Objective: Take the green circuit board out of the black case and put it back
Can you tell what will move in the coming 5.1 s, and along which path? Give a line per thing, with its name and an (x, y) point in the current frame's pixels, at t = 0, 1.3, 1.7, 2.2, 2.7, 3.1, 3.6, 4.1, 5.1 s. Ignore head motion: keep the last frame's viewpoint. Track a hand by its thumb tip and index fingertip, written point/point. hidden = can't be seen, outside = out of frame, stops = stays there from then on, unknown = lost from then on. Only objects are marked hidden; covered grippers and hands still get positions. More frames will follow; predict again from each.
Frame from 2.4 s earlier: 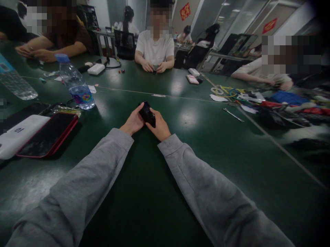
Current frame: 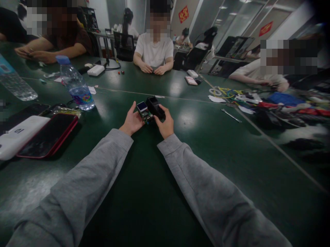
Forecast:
black plastic case: (155, 108) (150, 109) (148, 111) stops
left hand: (136, 101)/(147, 105) (137, 103)/(146, 107) (137, 101)/(147, 107) (144, 106)/(148, 105) (147, 109)/(151, 106) (149, 110)/(154, 107) (150, 110)/(154, 107) (151, 109)/(154, 109) (148, 108)/(150, 109)
right hand: (155, 115)/(159, 105) (150, 116)/(155, 106) (147, 119)/(151, 108) (145, 122)/(148, 113) (152, 115)/(154, 111) (152, 116)/(155, 112) (152, 115)/(156, 113) (153, 114)/(159, 115) (152, 114)/(156, 112)

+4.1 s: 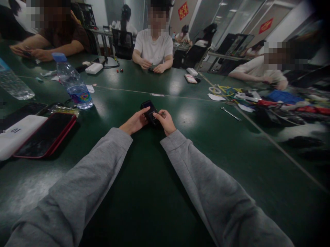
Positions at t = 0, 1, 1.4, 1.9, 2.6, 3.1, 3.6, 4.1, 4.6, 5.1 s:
black plastic case: (150, 113) (148, 112) (149, 112) (152, 108) (161, 106) (158, 108) stops
left hand: (150, 108)/(153, 108) (148, 107)/(150, 108) (145, 104)/(147, 108) (138, 99)/(150, 106) (142, 101)/(151, 106) stops
right hand: (153, 113)/(159, 114) (152, 113)/(156, 110) (147, 120)/(152, 106) (150, 116)/(157, 102) (158, 111)/(167, 101) (155, 112)/(160, 103) (158, 110)/(159, 104) stops

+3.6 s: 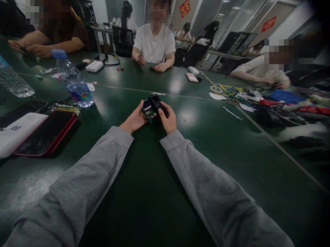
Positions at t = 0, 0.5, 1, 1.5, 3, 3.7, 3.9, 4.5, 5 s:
black plastic case: (158, 107) (157, 108) (158, 108) (158, 108) (162, 104) (150, 110) stops
left hand: (143, 100)/(150, 105) (143, 100)/(150, 105) (143, 100)/(150, 105) (144, 100)/(150, 105) (140, 99)/(150, 105) (140, 98)/(149, 105) (144, 100)/(149, 105) (148, 105)/(151, 105) (150, 106)/(155, 105)
right hand: (159, 109)/(160, 103) (160, 109)/(159, 103) (160, 110)/(159, 104) (160, 110)/(159, 104) (161, 109)/(166, 100) (149, 116)/(151, 106) (147, 118)/(150, 108) (153, 112)/(157, 110) (154, 113)/(158, 110)

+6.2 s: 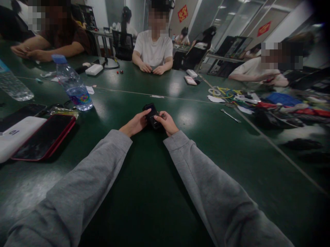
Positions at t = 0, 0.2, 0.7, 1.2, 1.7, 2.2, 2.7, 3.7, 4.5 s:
black plastic case: (152, 115) (153, 115) (155, 114) (155, 114) (152, 117) (149, 115) (149, 111) (155, 109) (155, 110)
left hand: (151, 109)/(154, 112) (151, 109)/(153, 112) (155, 114)/(152, 112) (154, 116)/(151, 112) (150, 107)/(154, 113) (144, 103)/(150, 110) (137, 102)/(147, 109) (139, 103)/(149, 107) (139, 102)/(149, 106)
right hand: (154, 116)/(160, 116) (155, 115)/(161, 115) (158, 113)/(163, 115) (157, 113)/(162, 115) (154, 116)/(160, 116) (151, 116)/(154, 113) (148, 120)/(153, 108) (154, 116)/(160, 107) (155, 115)/(161, 107)

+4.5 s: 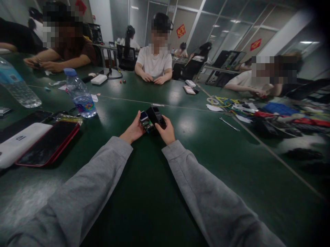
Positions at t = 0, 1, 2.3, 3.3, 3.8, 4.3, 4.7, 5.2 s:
black plastic case: (156, 118) (149, 120) stops
left hand: (140, 111)/(150, 115) (135, 109)/(149, 116) (148, 115)/(147, 116) (149, 114)/(145, 116) (148, 114)/(145, 117) (147, 113)/(147, 117) (146, 114)/(148, 118) (141, 109)/(146, 117)
right hand: (156, 123)/(162, 115) (148, 129)/(153, 116) stops

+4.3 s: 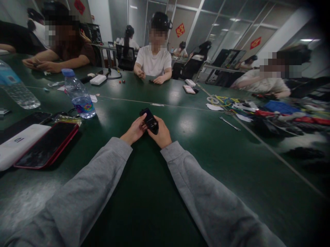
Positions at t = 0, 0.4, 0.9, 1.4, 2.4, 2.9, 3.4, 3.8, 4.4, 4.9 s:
black plastic case: (151, 121) (150, 122) (149, 122) (149, 120) (157, 117) stops
left hand: (147, 114)/(147, 117) (146, 114)/(147, 118) (140, 110)/(146, 118) (136, 108)/(146, 117) (142, 111)/(147, 117) stops
right hand: (149, 130)/(152, 116) (149, 130)/(151, 117) (149, 130)/(151, 117) (149, 128)/(153, 116) (155, 122)/(161, 114) (157, 121)/(160, 114) (155, 122)/(160, 115) (155, 122)/(160, 115) (156, 121)/(160, 116) (157, 120)/(159, 112)

